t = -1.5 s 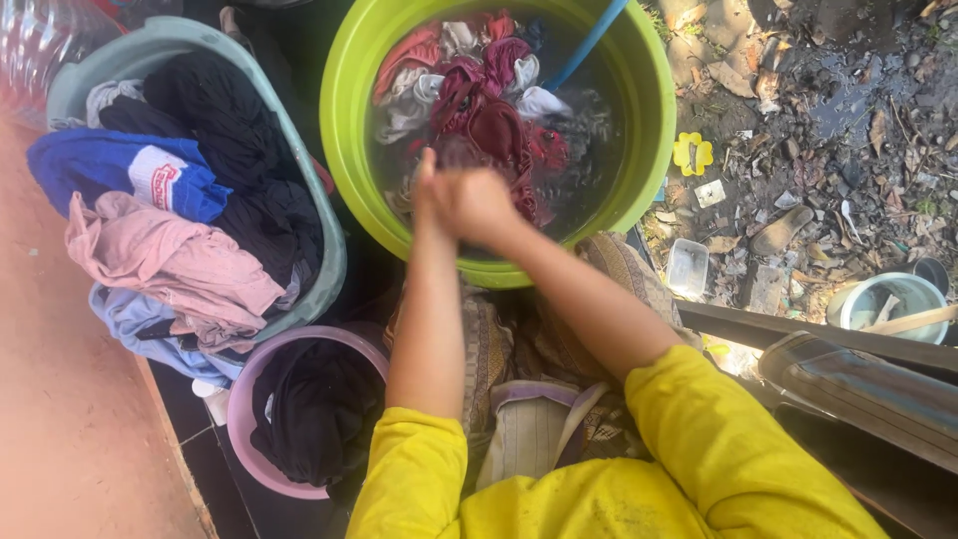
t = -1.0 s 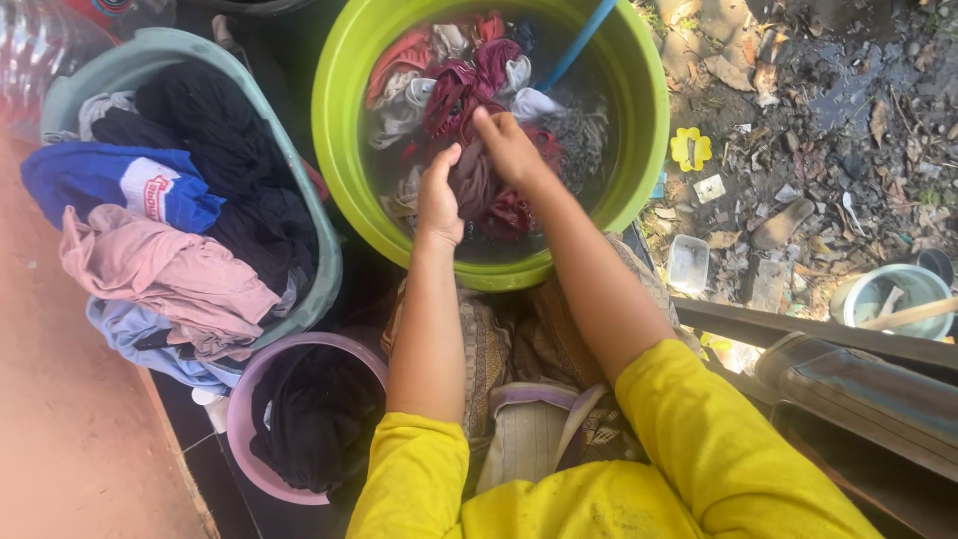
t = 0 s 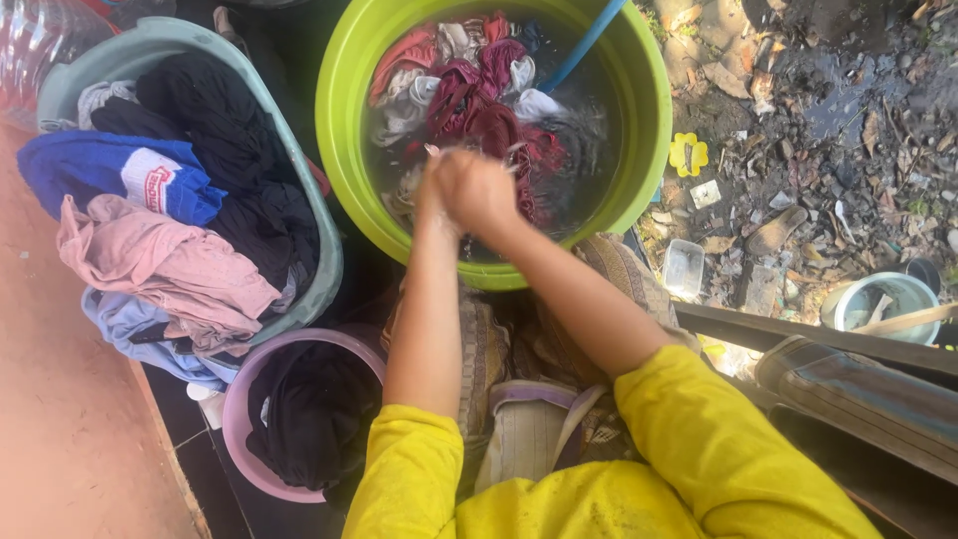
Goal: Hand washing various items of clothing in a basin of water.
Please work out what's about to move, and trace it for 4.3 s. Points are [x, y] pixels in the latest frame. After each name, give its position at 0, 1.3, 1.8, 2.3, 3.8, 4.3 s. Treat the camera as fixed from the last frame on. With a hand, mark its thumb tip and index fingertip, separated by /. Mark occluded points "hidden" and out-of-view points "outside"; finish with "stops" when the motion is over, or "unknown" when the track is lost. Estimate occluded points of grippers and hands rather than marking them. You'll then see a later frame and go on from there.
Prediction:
small brown garment: [458, 147] [480, 177] [487, 136] [469, 138] [466, 162] [467, 167]
left hand: [442, 149]/[468, 151] [452, 137]/[475, 132] [461, 149]/[470, 164] [444, 152]/[472, 145] [437, 131]/[481, 130] [446, 144]/[466, 155]
right hand: [441, 161]/[455, 168] [492, 107]/[482, 119] [500, 117]/[511, 115] [468, 135]/[482, 149] [436, 213]/[450, 211] [457, 182]/[468, 199]

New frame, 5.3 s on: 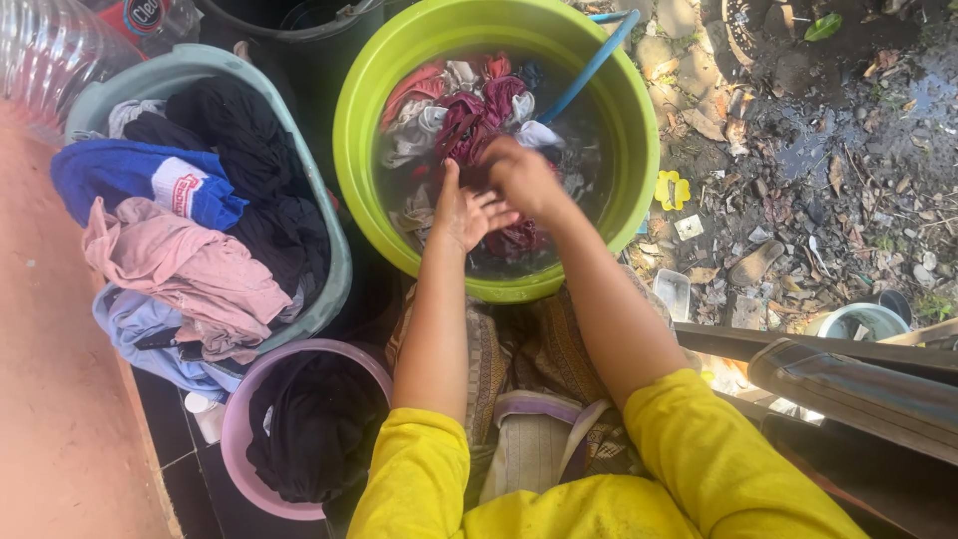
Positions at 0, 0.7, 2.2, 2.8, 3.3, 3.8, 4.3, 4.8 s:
small brown garment: [477, 174] [468, 169] [465, 177] [469, 171] [485, 177] [439, 189] [294, 336] [231, 447]
left hand: [448, 161]/[483, 189] [439, 164]/[472, 172] [447, 172]/[467, 175] [473, 154]/[444, 145] [470, 157]/[476, 169] [431, 174]/[430, 184] [251, 343]/[263, 343] [208, 477]/[201, 473]
right hand: [492, 171]/[484, 164] [446, 198]/[462, 218] [459, 185]/[471, 205] [500, 140]/[468, 164] [492, 162]/[480, 179] [456, 162]/[438, 161] [293, 296]/[289, 313] [237, 427]/[220, 410]

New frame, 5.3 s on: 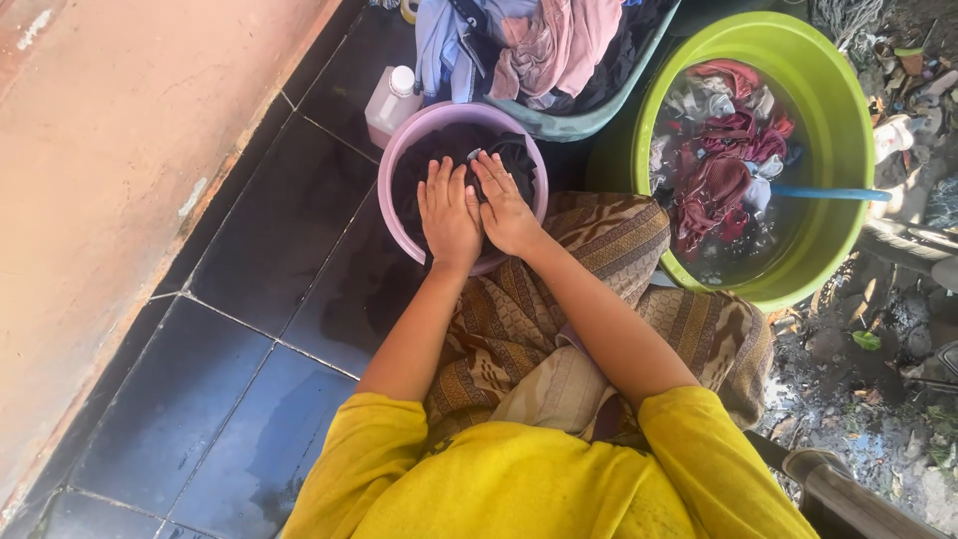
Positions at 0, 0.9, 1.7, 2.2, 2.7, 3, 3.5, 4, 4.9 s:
small brown garment: [467, 195] [487, 230] stops
small black garment: hidden hidden hidden hidden [762, 253] [771, 240] [799, 257] [761, 241] [731, 257]
left hand: [470, 187]/[461, 164] [654, 180]/[658, 153] [727, 247]/[735, 229] [666, 255]/[664, 246] [773, 229]/[777, 226] [784, 199]/[790, 202] [767, 264]/[782, 219] [744, 176]/[741, 177] [737, 222]/[742, 229]
right hand: [489, 203]/[476, 161] [664, 204]/[699, 148] [741, 257]/[752, 238] [686, 263]/[680, 251] [753, 259]/[800, 223] [776, 252]/[775, 245] [858, 279]/[865, 262] [837, 269]/[829, 257] [777, 234]/[774, 238]

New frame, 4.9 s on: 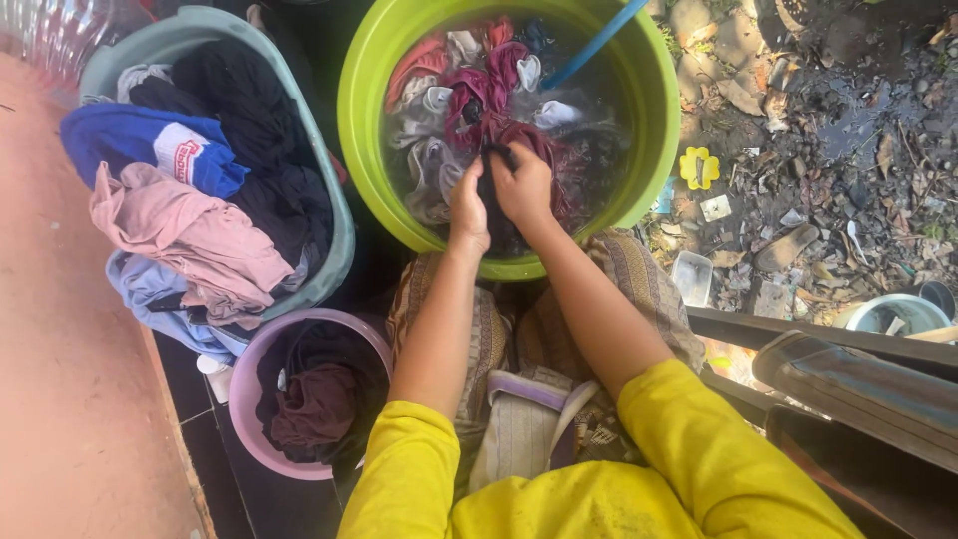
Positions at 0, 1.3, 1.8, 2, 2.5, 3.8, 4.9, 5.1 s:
small black garment: [497, 195] [501, 150] [487, 172] [475, 161] [500, 158] [499, 158] [511, 143] [477, 169]
left hand: [472, 164]/[487, 158] [475, 152]/[519, 186] [470, 162]/[490, 163] [462, 151]/[479, 152] [486, 150]/[481, 157] [450, 137]/[485, 145] [493, 154]/[507, 170] [462, 157]/[486, 168]
right hand: [493, 151]/[500, 152] [524, 127]/[533, 119] [496, 139]/[505, 158] [473, 171]/[487, 181] [548, 118]/[535, 139] [493, 173]/[500, 139] [529, 132]/[558, 104] [463, 186]/[478, 176]

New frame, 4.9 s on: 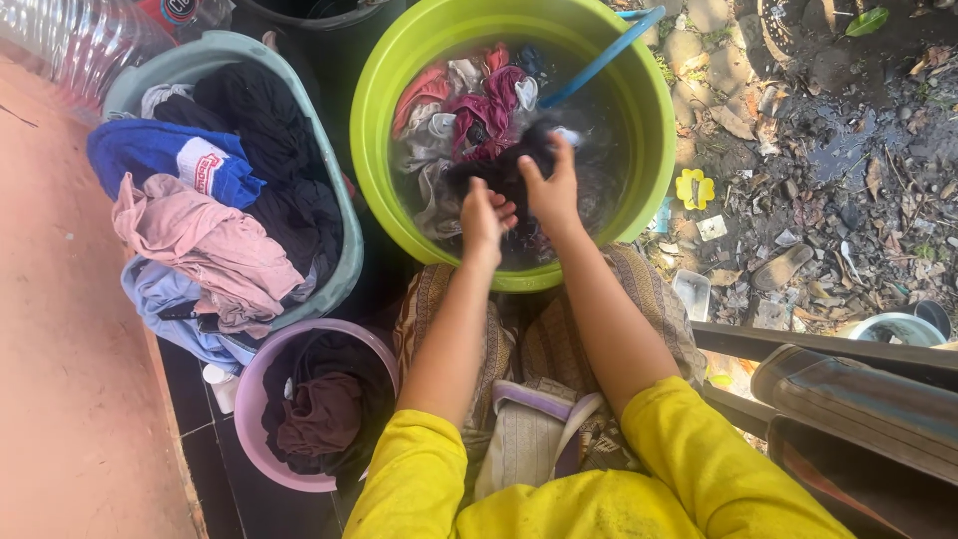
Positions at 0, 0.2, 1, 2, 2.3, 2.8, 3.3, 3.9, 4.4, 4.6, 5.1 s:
small black garment: [506, 168] [473, 192] [504, 163] [496, 178] [512, 167] [462, 187] [479, 176] [481, 193] [493, 194] [493, 166] [464, 181]
left hand: [489, 178]/[503, 193] [458, 181]/[482, 192] [514, 212]/[514, 201] [472, 164]/[466, 160] [509, 189]/[511, 200] [471, 186]/[486, 186] [494, 185]/[492, 177] [444, 159]/[482, 162] [453, 173]/[468, 170] [483, 173]/[483, 167] [436, 163]/[482, 181]
right hand: [523, 157]/[550, 130] [459, 210]/[473, 199] [506, 167]/[524, 138] [517, 152]/[524, 155] [532, 150]/[532, 138] [458, 203]/[477, 214] [506, 166]/[511, 178] [475, 206]/[475, 171] [498, 154]/[520, 140] [501, 164]/[507, 153] [443, 235]/[451, 221]

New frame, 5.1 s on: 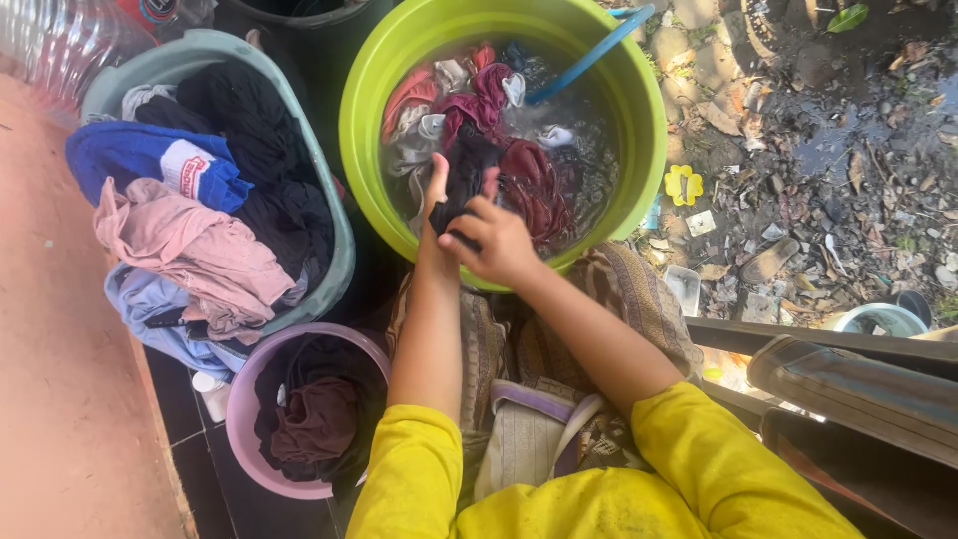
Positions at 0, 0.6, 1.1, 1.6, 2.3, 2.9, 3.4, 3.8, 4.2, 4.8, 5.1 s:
small black garment: [464, 183] [507, 202] [496, 168] [499, 193] [502, 204] [505, 199] [518, 220] [511, 208] [459, 182] [483, 181] [489, 172]
left hand: [434, 164]/[481, 182] [488, 186]/[502, 184] [448, 158]/[510, 170] [486, 178]/[488, 202] [455, 160]/[450, 155] [531, 231]/[527, 192] [533, 238]/[538, 200] [538, 221]/[514, 194] [495, 181]/[474, 165] [515, 177]/[485, 161] [519, 181]/[485, 157]
right hand: [444, 237]/[452, 223] [525, 160]/[514, 131] [489, 192]/[494, 182] [517, 159]/[530, 160] [519, 215]/[514, 191] [508, 183]/[520, 118] [500, 172]/[505, 182] [489, 155]/[498, 170] [529, 138]/[475, 159] [518, 163]/[478, 174] [488, 200]/[490, 188]

